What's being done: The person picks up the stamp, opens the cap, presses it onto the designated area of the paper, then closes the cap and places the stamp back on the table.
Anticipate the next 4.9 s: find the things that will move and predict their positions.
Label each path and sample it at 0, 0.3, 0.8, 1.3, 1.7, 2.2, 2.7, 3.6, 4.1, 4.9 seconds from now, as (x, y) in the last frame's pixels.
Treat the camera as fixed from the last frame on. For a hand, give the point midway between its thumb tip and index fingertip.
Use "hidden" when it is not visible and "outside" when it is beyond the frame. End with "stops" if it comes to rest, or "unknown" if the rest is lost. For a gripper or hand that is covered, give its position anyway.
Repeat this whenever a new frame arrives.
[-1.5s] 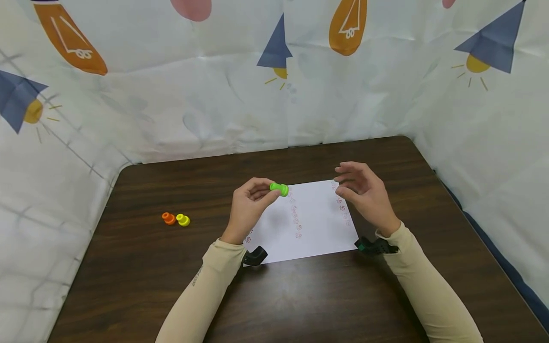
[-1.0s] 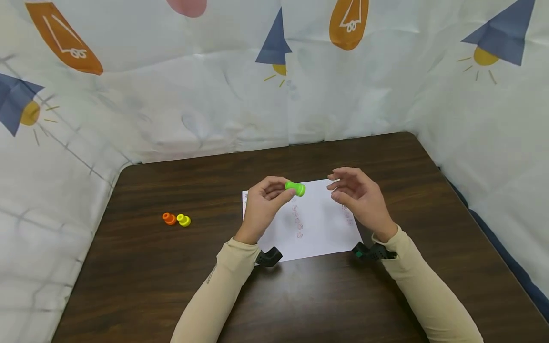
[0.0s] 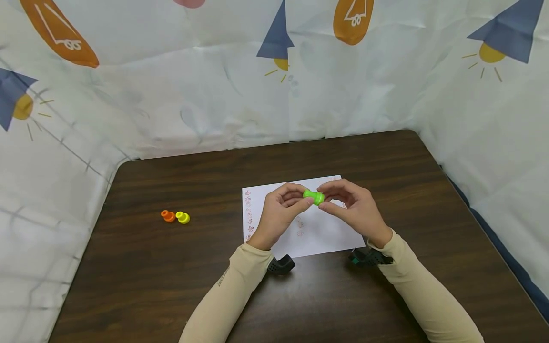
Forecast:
green stamp body: (311, 196) (311, 196) (311, 196) (311, 195) (311, 196) (312, 196) (312, 196) (312, 194) (321, 200) (348, 215)
green stamp cap: (320, 199) (320, 199) (320, 198) (321, 198) (321, 198) (322, 198) (323, 198) (337, 190) (349, 184) (362, 178)
left hand: (303, 197) (303, 198) (303, 198) (303, 197) (303, 197) (303, 198) (303, 197) (302, 196) (312, 201) (340, 217)
right hand: (314, 200) (314, 202) (314, 202) (314, 201) (314, 201) (315, 201) (315, 201) (331, 193) (343, 186) (358, 179)

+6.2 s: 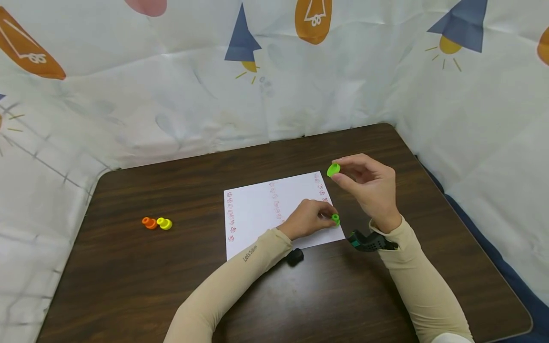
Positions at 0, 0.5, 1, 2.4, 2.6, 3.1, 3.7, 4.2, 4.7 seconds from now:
green stamp body: (335, 219) (336, 219) (336, 220) (335, 220) (336, 221) (332, 214) (313, 213) (295, 207) (279, 202)
green stamp cap: (333, 170) (333, 170) (333, 170) (330, 171) (330, 171) (329, 171) (316, 177) (305, 185) (299, 190)
left hand: (330, 222) (330, 222) (329, 223) (329, 223) (329, 222) (325, 216) (306, 216) (290, 211) (272, 204)
right hand: (329, 171) (329, 171) (328, 171) (326, 172) (326, 172) (324, 172) (312, 179) (300, 187) (293, 193)

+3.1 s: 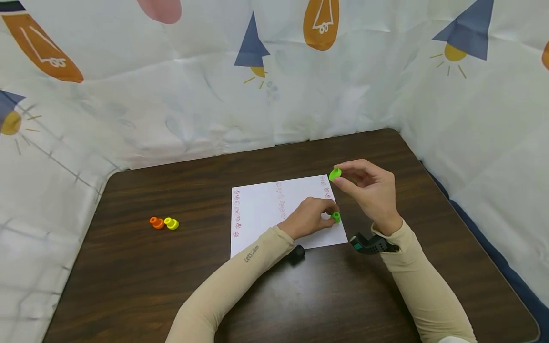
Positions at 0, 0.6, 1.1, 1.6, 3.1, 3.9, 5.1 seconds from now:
green stamp body: (336, 217) (318, 216) (301, 209) (285, 203) stops
green stamp cap: (335, 174) (322, 180) (310, 187) (304, 192) (293, 203) (292, 205) (289, 207)
left hand: (330, 219) (311, 219) (295, 213) (278, 206) stops
right hand: (330, 175) (318, 182) (306, 190) (299, 195) (287, 206) (285, 208) (282, 212)

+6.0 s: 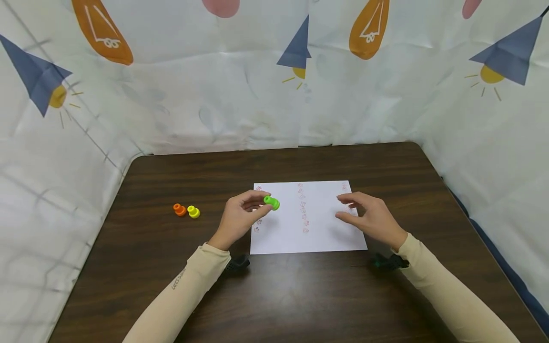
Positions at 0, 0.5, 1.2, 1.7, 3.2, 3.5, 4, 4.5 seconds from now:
green stamp body: (270, 201) (245, 205) (222, 211) (216, 214) (209, 212) stops
green stamp cap: (276, 205) (251, 207) (227, 214) (220, 217) (212, 216) stops
left hand: (262, 203) (236, 206) (213, 213) (207, 216) (198, 213) (196, 213) (181, 207) (159, 196)
right hand: (331, 209) (339, 213) (340, 219) unknown

